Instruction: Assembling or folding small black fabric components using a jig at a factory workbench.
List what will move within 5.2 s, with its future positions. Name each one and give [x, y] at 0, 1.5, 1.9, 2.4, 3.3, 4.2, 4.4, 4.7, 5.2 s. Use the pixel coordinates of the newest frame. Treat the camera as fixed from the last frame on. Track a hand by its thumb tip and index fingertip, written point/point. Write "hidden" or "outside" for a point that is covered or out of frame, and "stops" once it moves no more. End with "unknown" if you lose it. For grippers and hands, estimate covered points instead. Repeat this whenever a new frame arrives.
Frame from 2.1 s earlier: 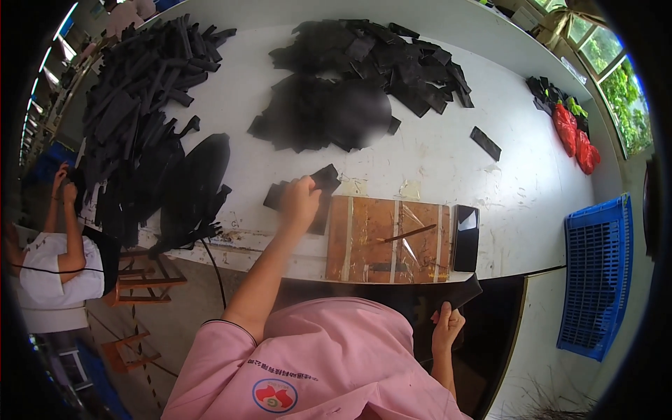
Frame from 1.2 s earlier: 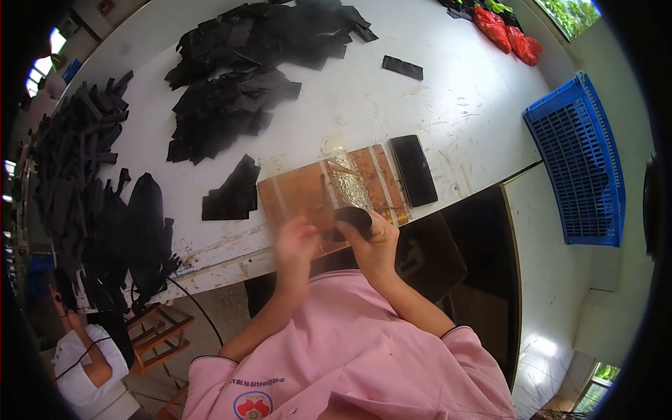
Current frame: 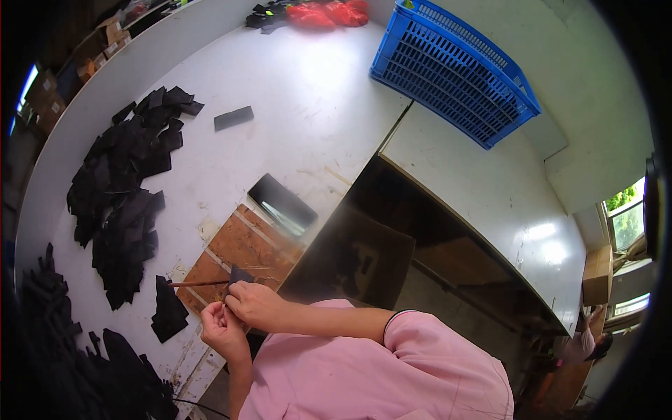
small black fabric piece: [238, 278] [235, 273] [227, 287] [225, 315] [189, 335] [196, 282] [204, 284] [213, 277] [221, 265]
left hand: [227, 305]/[223, 306] [227, 289]/[226, 277] [213, 287]/[209, 285] [225, 319]/[218, 286] [151, 311]/[161, 301] [186, 286]/[186, 274] [192, 285]/[194, 273] [205, 283]/[202, 274] [212, 279]/[215, 267]
right hand: [238, 312]/[238, 305] [241, 278]/[246, 282] [231, 286]/[239, 286] [222, 291]/[231, 299] [181, 310]/[192, 303] [196, 271]/[208, 280] [202, 268]/[216, 280] [210, 266]/[217, 277] [220, 262]/[222, 269]

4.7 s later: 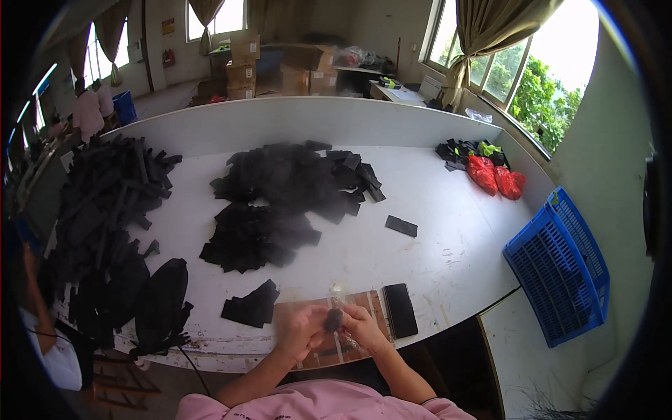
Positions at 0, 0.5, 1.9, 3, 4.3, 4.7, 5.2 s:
left hand: [326, 319]/[329, 311] [328, 319]/[335, 314] [309, 331]/[308, 335] [339, 315]/[341, 305] [341, 317]/[342, 310] [345, 318]/[342, 315] [326, 307]/[330, 302]
right hand: [337, 311]/[332, 320] [342, 314]/[337, 318] [353, 312]/[350, 317] [338, 317]/[340, 314] [334, 323]/[335, 320] [335, 326]/[335, 320] [331, 321]/[338, 317]

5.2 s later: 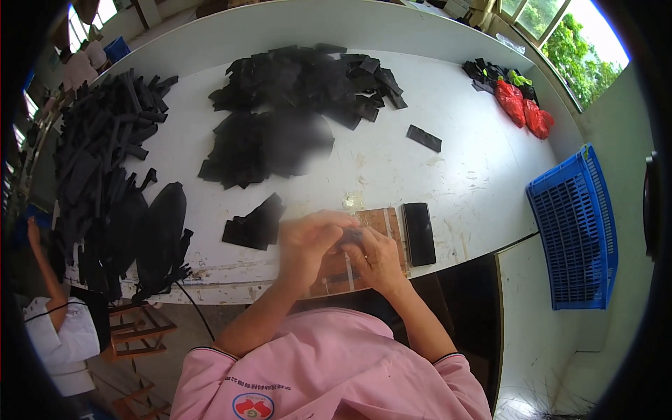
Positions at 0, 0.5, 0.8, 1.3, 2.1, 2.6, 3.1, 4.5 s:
small black fabric piece: [352, 236] [346, 240] [364, 233] [426, 310] hidden hidden hidden hidden
small black fabric piece: [262, 217] [262, 217] [262, 217] [262, 217] [270, 209] [264, 214] [326, 256] [328, 254]
left hand: [338, 230]/[343, 223] [340, 235]/[342, 231] [334, 259]/[336, 246] outside/[342, 416] [266, 205]/[259, 203] [247, 219]/[244, 226] [309, 273]/[314, 278] [314, 262]/[309, 254]
right hand: [344, 245]/[352, 239] [341, 252]/[355, 253] [370, 240]/[377, 243] [416, 309]/[409, 319] [381, 301]/[382, 302] [308, 283]/[312, 279] [322, 263]/[327, 262] [328, 267]/[332, 274]

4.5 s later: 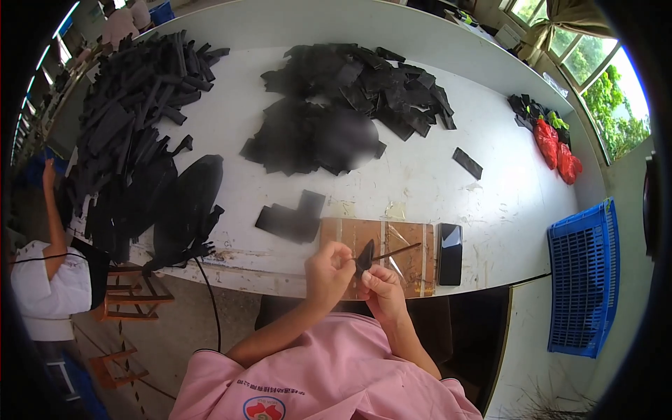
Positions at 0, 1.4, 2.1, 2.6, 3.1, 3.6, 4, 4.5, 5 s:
small black fabric piece: [364, 259] [401, 256] [395, 249] [404, 253] [387, 238] [392, 242] [398, 248] [387, 235] [430, 284]
left hand: [352, 264]/[350, 256] [393, 249]/[416, 234] [394, 244]/[402, 239] [409, 261]/[409, 250] [383, 229]/[391, 226] [387, 228]/[391, 229] [399, 242]/[405, 240] [392, 230]/[396, 228] [307, 226]/[309, 217]
right hand: [366, 272]/[368, 279] [422, 241]/[413, 252] [402, 254]/[408, 247] [386, 260]/[386, 256] [385, 258]/[396, 255] [382, 255]/[392, 255] [382, 258]/[388, 252] [375, 249]/[384, 250] [425, 306]/[431, 311]

